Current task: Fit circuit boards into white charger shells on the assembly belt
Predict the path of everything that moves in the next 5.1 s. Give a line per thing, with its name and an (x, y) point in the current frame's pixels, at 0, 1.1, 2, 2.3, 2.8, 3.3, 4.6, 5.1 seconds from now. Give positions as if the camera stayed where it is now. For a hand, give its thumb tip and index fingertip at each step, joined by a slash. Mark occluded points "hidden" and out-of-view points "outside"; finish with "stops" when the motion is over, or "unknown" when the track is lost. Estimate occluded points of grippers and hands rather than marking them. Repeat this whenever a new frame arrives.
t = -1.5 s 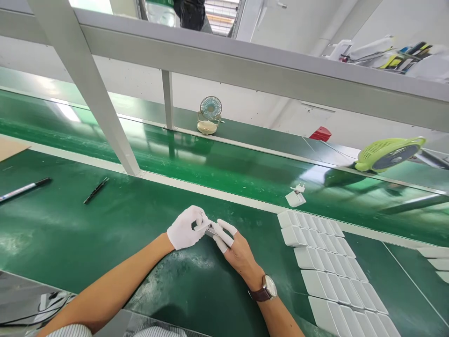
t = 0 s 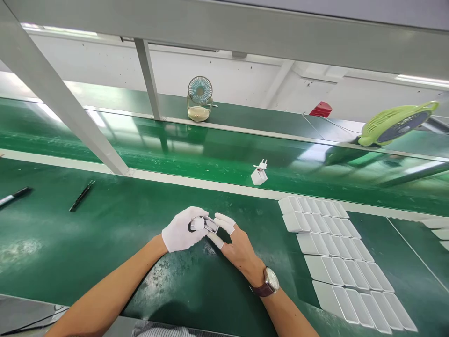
white charger with plug cap: (206, 225) (209, 234) (202, 221) (202, 222) (215, 231) (218, 246) (251, 180) (251, 180)
left hand: (202, 227)/(207, 213) (200, 221)/(207, 214) (200, 222)/(206, 214) (200, 223)/(206, 214) (209, 233)/(208, 206) (216, 232)/(213, 208) (235, 183)/(234, 180) (338, 320)/(332, 305)
right hand: (212, 233)/(212, 218) (211, 231)/(213, 229) (212, 232)/(213, 220) (212, 232)/(209, 218) (216, 224)/(214, 213) (222, 221)/(216, 213) (216, 223)/(215, 215) (217, 224)/(217, 218)

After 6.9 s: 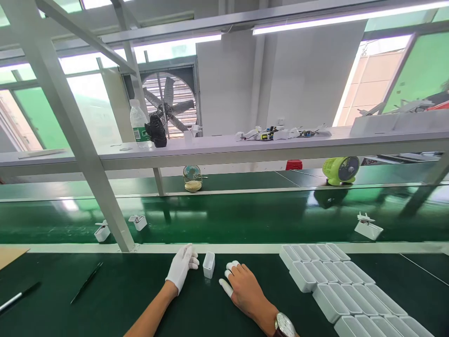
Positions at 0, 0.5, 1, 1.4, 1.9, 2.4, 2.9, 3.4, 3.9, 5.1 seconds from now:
left hand: (192, 242)/(194, 243) (199, 249)/(200, 252) (200, 250)/(200, 252) (200, 253)/(198, 249) unknown

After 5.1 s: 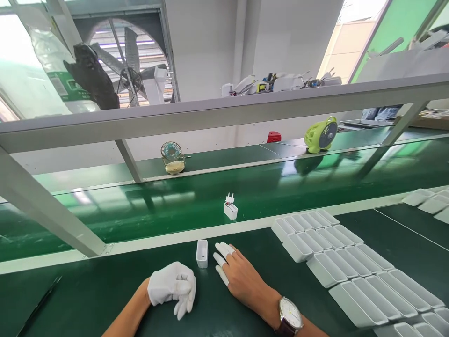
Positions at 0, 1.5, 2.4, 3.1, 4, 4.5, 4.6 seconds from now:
left hand: (189, 282)/(189, 299) (183, 283)/(184, 298) (199, 264)/(201, 250) (197, 261)/(202, 259) (178, 252)/(165, 281) (191, 278)/(171, 308) (192, 280)/(172, 309)

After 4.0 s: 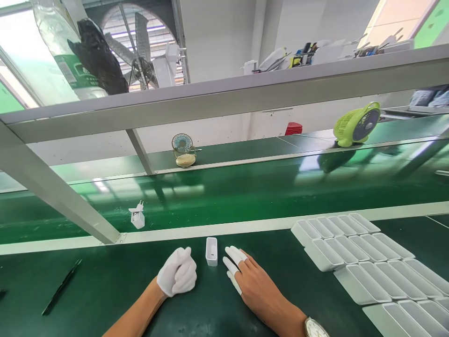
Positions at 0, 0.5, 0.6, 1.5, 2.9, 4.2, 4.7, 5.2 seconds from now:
white charger shell: (212, 251) (212, 251) (212, 251) (212, 251) (212, 251) (207, 260) (210, 257) (207, 260)
circuit board with plug cap: hidden hidden hidden (384, 197) (384, 197) (361, 194) (320, 180) (254, 329)
left hand: (189, 249)/(175, 276) (202, 278)/(182, 306) (203, 281)/(183, 307) (205, 283)/(184, 314) (209, 262)/(201, 225) (207, 271)/(201, 239) (213, 266)/(209, 237) (214, 276)/(210, 248)
right hand: (234, 269)/(226, 265) (233, 269)/(224, 261) (232, 269)/(224, 262) (228, 268)/(225, 257) (224, 280)/(223, 266) (347, 197)/(354, 194) (311, 185)/(307, 181) (259, 295)/(254, 269)

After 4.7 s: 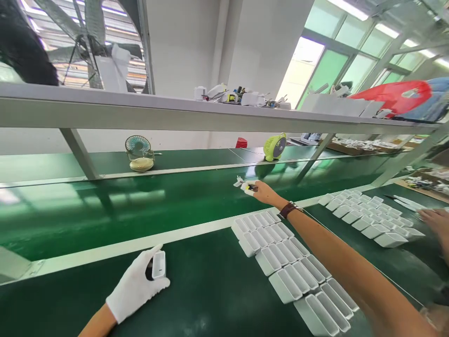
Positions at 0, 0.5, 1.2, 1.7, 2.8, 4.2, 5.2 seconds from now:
white charger shell: (159, 266) (155, 270) (154, 270) (148, 291) (147, 305) (149, 308) (153, 306)
circuit board with plug cap: (247, 187) (180, 323) outside outside (118, 327) (125, 320) (112, 323)
left hand: (161, 276)/(160, 246) (160, 286)/(159, 257) (160, 289)/(160, 258) (153, 309)/(152, 263) (154, 307)/(153, 278) (156, 305)/(156, 279) (145, 300)/(143, 291)
right hand: (245, 190)/(243, 187) (199, 291)/(197, 268) (204, 291)/(187, 280) (176, 291)/(173, 255) (174, 309)/(163, 279) (171, 312)/(159, 281) (167, 311)/(148, 305)

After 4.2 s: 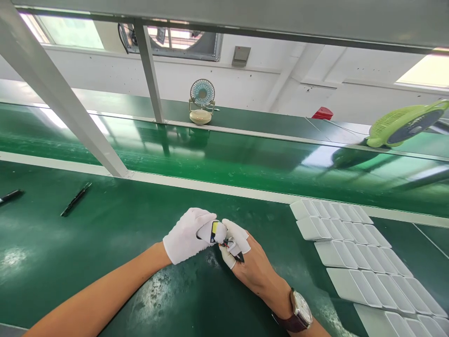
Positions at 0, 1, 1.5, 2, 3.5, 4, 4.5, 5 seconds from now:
white charger shell: (207, 232) (212, 233) (212, 226) (208, 235) (211, 229) (218, 234) stops
circuit board with plug cap: (219, 233) (209, 230) (211, 218) (209, 228) (210, 222) hidden hidden hidden
left hand: (212, 233)/(217, 215) (207, 226)/(207, 219) (203, 230)/(195, 195) (205, 229)/(211, 225) (198, 217)/(201, 206) (220, 246)/(216, 217) (221, 246)/(217, 217) (218, 242)/(218, 217)
right hand: (226, 243)/(222, 218) (222, 242)/(210, 230) (224, 234)/(214, 224) (218, 238)/(208, 228) (220, 235)/(211, 226) (225, 226)/(211, 223) (225, 226)/(209, 221) (223, 230)/(211, 219)

